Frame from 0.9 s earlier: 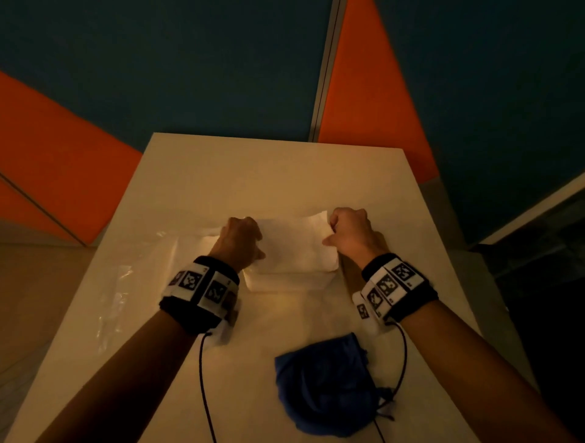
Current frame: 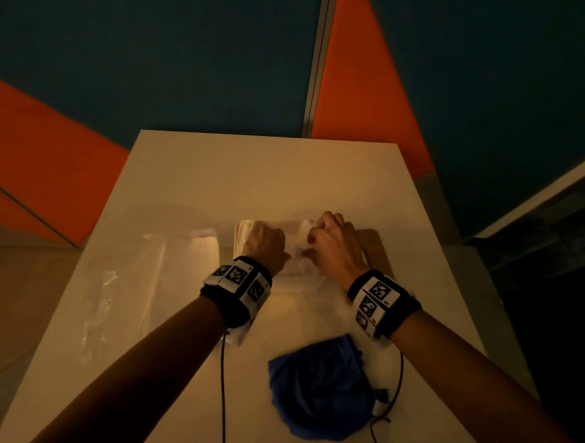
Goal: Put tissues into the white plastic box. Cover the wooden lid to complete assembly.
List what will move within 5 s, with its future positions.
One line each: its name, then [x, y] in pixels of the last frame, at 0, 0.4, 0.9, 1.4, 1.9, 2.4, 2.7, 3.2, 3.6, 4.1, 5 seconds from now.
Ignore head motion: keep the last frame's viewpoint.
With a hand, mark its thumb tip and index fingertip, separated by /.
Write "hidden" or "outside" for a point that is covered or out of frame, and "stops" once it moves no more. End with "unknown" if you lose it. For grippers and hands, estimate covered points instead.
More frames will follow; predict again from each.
stack of white tissues: [292, 250] [291, 246] [292, 249] [272, 248] [272, 248] [272, 248] [272, 248] [272, 248] [272, 248] hidden hidden
wooden lid with slot: [369, 258] [369, 258] [370, 263] [292, 228] [274, 248] [278, 246] [281, 242] stops
left hand: [290, 254]/[274, 239] [286, 250]/[276, 245] [288, 241]/[297, 233] [216, 204]/[226, 209] [241, 239]/[236, 229] [245, 246]/[249, 246] [248, 241]/[252, 236] [250, 243]/[253, 236] [256, 251]/[256, 234] [311, 253]/[299, 250] [300, 247]/[287, 246]
right hand: [303, 251]/[310, 239] [353, 262]/[356, 260] [336, 288]/[356, 273] [310, 276]/[304, 237] [307, 279]/[287, 248] [306, 279]/[292, 246] [305, 275]/[294, 241] [306, 273]/[294, 243] [306, 279]/[296, 246] [312, 278]/[299, 244] [291, 284]/[286, 211]

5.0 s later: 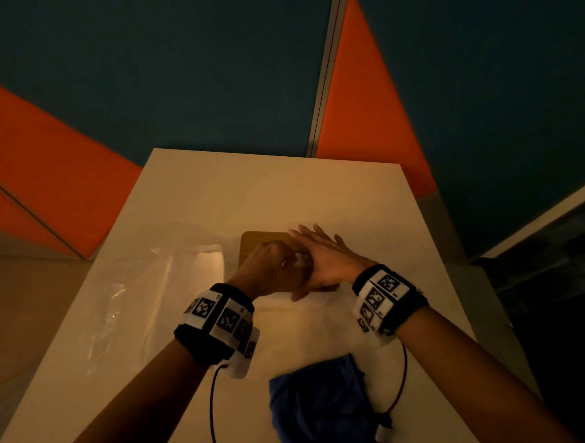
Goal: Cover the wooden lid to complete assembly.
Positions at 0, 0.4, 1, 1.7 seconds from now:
left hand: [303, 265]/[290, 263] [288, 261]/[297, 260] [266, 251]/[258, 234] [249, 241]/[246, 251]
right hand: [293, 301]/[290, 229] [299, 298]/[290, 232] [298, 302]/[292, 234] [326, 250]/[332, 240]

